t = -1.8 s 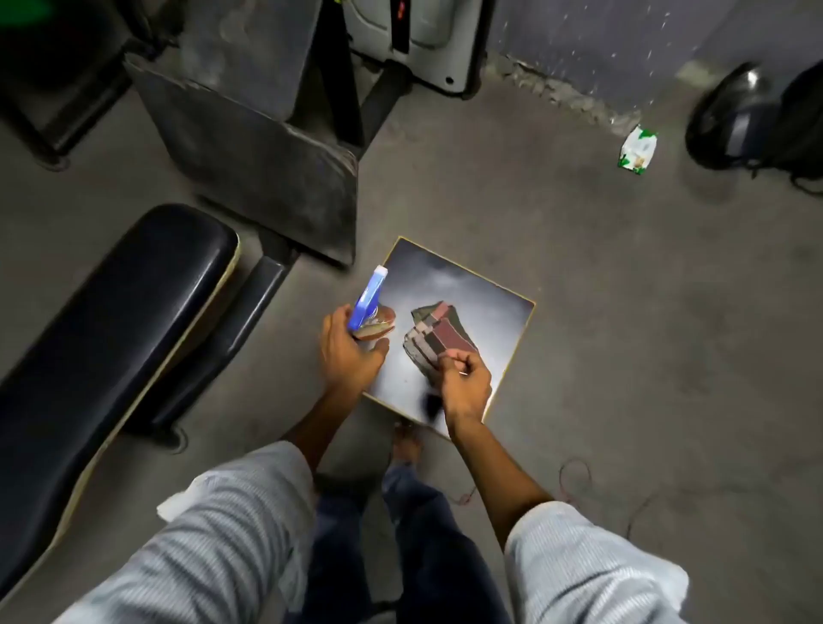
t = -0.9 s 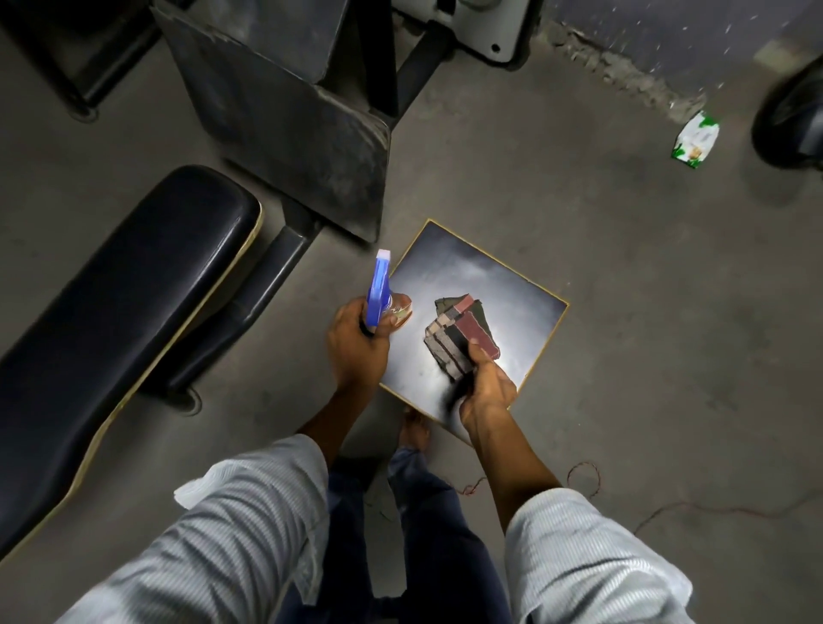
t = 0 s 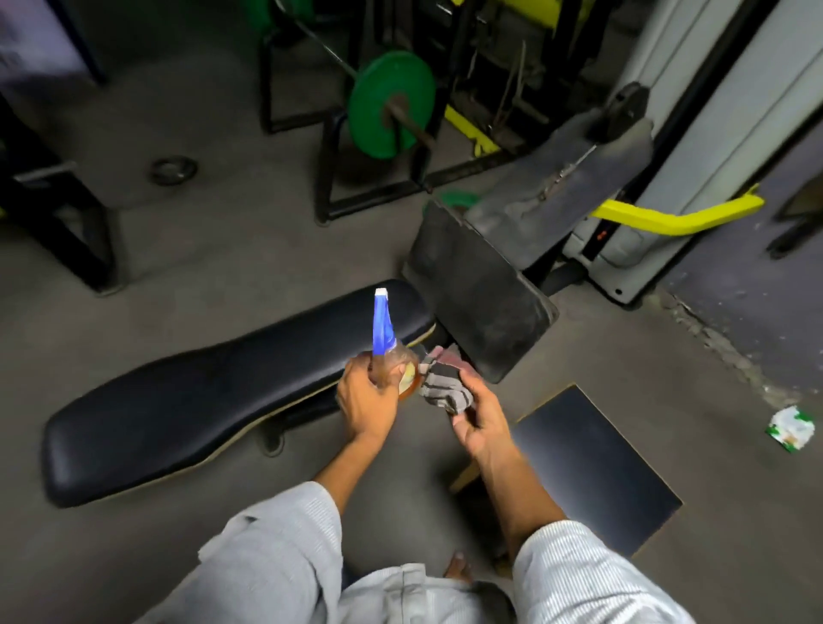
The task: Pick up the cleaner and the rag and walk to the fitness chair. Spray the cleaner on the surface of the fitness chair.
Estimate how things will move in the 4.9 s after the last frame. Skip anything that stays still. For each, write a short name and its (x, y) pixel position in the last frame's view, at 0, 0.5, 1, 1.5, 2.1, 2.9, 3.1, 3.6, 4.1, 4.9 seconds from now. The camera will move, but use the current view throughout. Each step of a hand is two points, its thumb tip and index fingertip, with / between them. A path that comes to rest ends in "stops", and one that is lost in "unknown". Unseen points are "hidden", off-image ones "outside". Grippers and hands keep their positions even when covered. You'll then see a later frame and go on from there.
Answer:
spray bottle with blue nozzle and orange liquid: (390, 355) (206, 366) (156, 359) (178, 319) (188, 342) (195, 350) (189, 348) (163, 369) (158, 382) (154, 396)
folded plaid rag: (446, 381) (311, 375) (279, 378) (281, 345) (287, 369) (258, 362) (267, 356) stops
left hand: (400, 367)/(383, 366) (221, 385)/(200, 385) (170, 370)/(150, 379) (185, 322)/(180, 333) (200, 345)/(188, 347) (207, 354)/(198, 361) (201, 358)/(195, 365) (193, 382)/(184, 377) (157, 422)/(120, 439) (177, 428)/(138, 430)
right hand: (449, 368)/(443, 371) (281, 364)/(292, 357) (246, 370)/(254, 361) (265, 318)/(266, 311) (267, 345)/(271, 345) (230, 349)/(233, 326) (194, 360)/(185, 329) (146, 369)/(143, 359) (97, 390)/(124, 387) (91, 392)/(118, 401)

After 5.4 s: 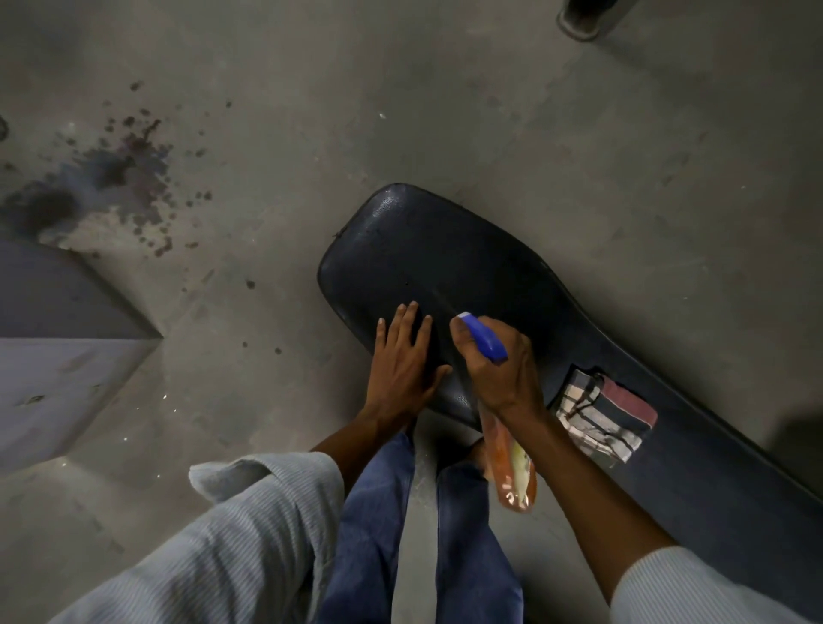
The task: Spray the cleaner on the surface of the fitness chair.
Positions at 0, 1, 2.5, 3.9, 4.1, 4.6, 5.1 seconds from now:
spray bottle with blue nozzle and orange liquid: (502, 418) (513, 416) (529, 494) (526, 549) (506, 552) (489, 473) (497, 495)
left hand: (450, 365)/(428, 316) (469, 377)/(454, 325) (460, 390)/(466, 328) (471, 406)/(486, 348) (459, 402)/(465, 340) (430, 385)/(416, 312) (435, 390)/(437, 321)
right hand: (454, 322)/(461, 345) (494, 317)/(494, 346) (556, 393)/(535, 417) (559, 448)/(537, 473) (516, 443)/(501, 466) (487, 364)/(481, 394) (502, 391)/(488, 418)

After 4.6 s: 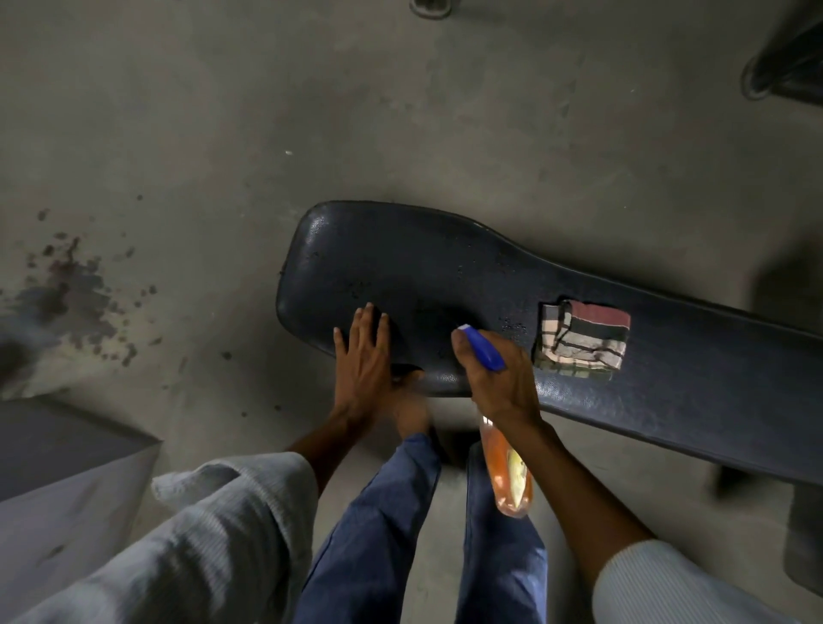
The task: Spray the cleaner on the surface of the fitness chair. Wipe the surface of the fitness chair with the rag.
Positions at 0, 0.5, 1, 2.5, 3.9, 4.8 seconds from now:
spray bottle with blue nozzle and orange liquid: (499, 427) (513, 446) (542, 449) (680, 361) (702, 349) (702, 349)
folded plaid rag: (584, 337) (584, 337) (584, 337) (584, 337) (589, 333) (544, 315)
left hand: (420, 374)/(380, 313) (427, 376)/(403, 313) (461, 372)/(460, 312) (720, 379)/(722, 363) (540, 357)/(548, 334) (457, 327)/(444, 290)
right hand: (456, 329)/(464, 360) (478, 348)/(480, 379) (547, 342)/(541, 370) (815, 351)/outside (588, 370)/(589, 359) (520, 312)/(547, 282)

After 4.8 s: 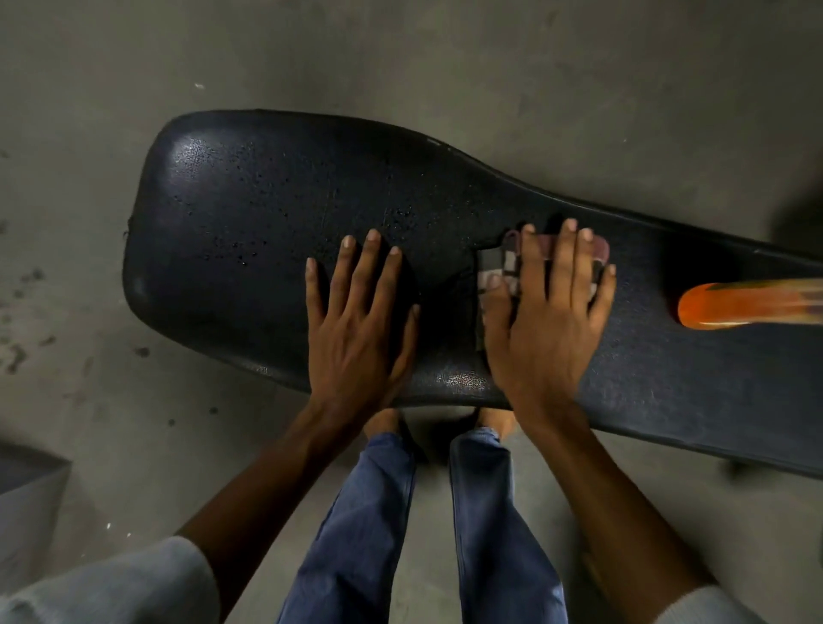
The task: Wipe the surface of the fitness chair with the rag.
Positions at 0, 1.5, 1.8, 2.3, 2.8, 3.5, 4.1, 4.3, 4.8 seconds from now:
folded plaid rag: (540, 277) (360, 174) (385, 206) (261, 162) (241, 168) (195, 219) (223, 243) (265, 239) (325, 298)
left hand: (409, 303)/(386, 246) (292, 274)/(245, 214) (268, 269)/(203, 218) (226, 278)/(157, 241) (170, 276)/(128, 239) (126, 272)/(106, 247) (120, 268)/(117, 245) (138, 275)/(131, 245) (203, 279)/(168, 238)
right hand: (506, 274)/(545, 224) (310, 183)/(329, 124) (327, 208)/(359, 153) (195, 178)/(192, 124) (173, 188)/(172, 133) (137, 262)/(117, 210) (176, 289)/(151, 235) (219, 277)/(199, 219) (290, 342)/(267, 279)

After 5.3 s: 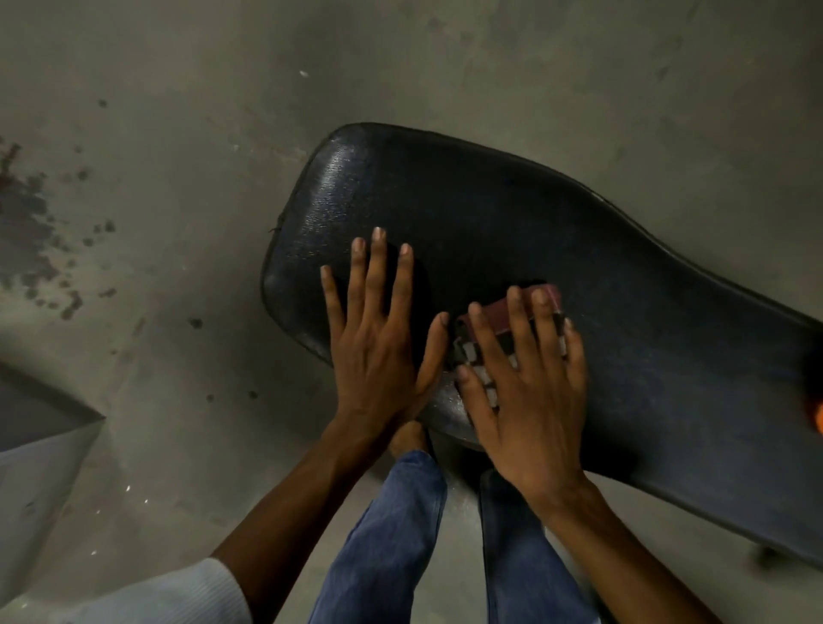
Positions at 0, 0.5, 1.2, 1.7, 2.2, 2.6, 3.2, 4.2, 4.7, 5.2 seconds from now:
folded plaid rag: (509, 341) (633, 373) (635, 336) (582, 336) (492, 272) (403, 194) (538, 190) (599, 340) (579, 381) (514, 350)
left hand: (436, 306)/(394, 247) (506, 325)/(473, 257) (524, 333)/(501, 269) (577, 385)/(600, 313) (503, 304)/(480, 238) (419, 200)/(381, 142) (536, 203)/(514, 141) (579, 387)/(595, 322) (583, 420)/(572, 352) (509, 351)/(475, 300)
right hand: (465, 368)/(486, 304) (567, 381)/(600, 329) (551, 338)/(591, 283) (636, 333)/(654, 289) (577, 303)/(610, 255) (580, 302)/(611, 256) (657, 320)/(705, 284) (701, 347)/(730, 310) (675, 348)/(713, 310) (676, 345)/(709, 310)

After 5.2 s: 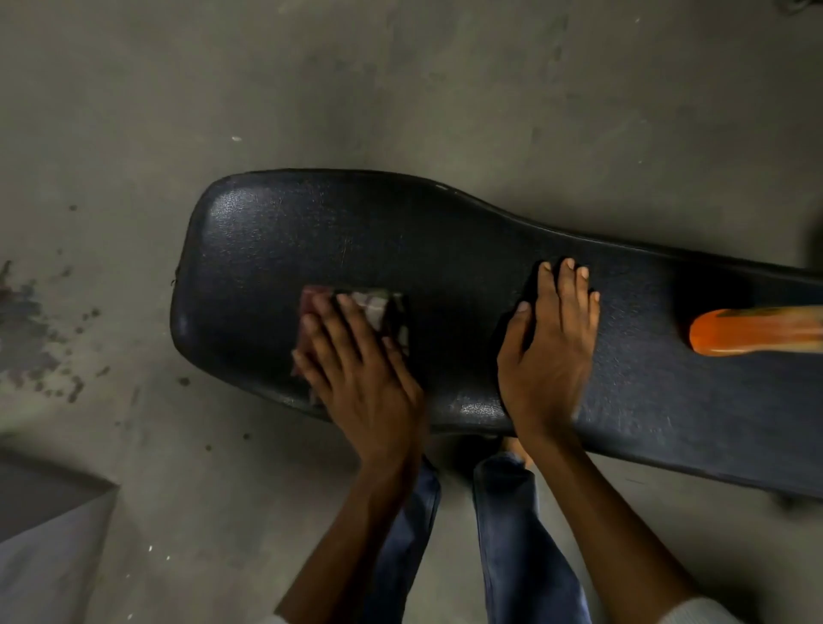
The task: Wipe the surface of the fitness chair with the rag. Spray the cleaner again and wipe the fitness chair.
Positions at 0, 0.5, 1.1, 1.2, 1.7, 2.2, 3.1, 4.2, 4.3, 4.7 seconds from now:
spray bottle with blue nozzle and orange liquid: (769, 331) (769, 331) (769, 331) (769, 331) (769, 331) (769, 331) (816, 450) (669, 493) (686, 493) (703, 533)
folded plaid rag: (351, 337) (517, 349) (594, 363) (567, 362) (588, 311) (617, 327) (648, 371) stops
left hand: (383, 340)/(341, 302) (411, 350)/(388, 289) (470, 315)/(457, 262) (467, 316)/(457, 265) (506, 315)/(491, 273) (640, 337)/(656, 296) outside/(816, 565) (651, 392)/(619, 316) (670, 395)/(640, 319) (700, 400)/(671, 326)
right hand: (534, 302)/(557, 264) (477, 338)/(491, 291) (541, 342)/(583, 295) (501, 353)/(532, 300) (579, 365)/(592, 322) (731, 381)/(722, 352) outside (779, 409)/(749, 452) (810, 407)/(782, 462) outside/(796, 495)

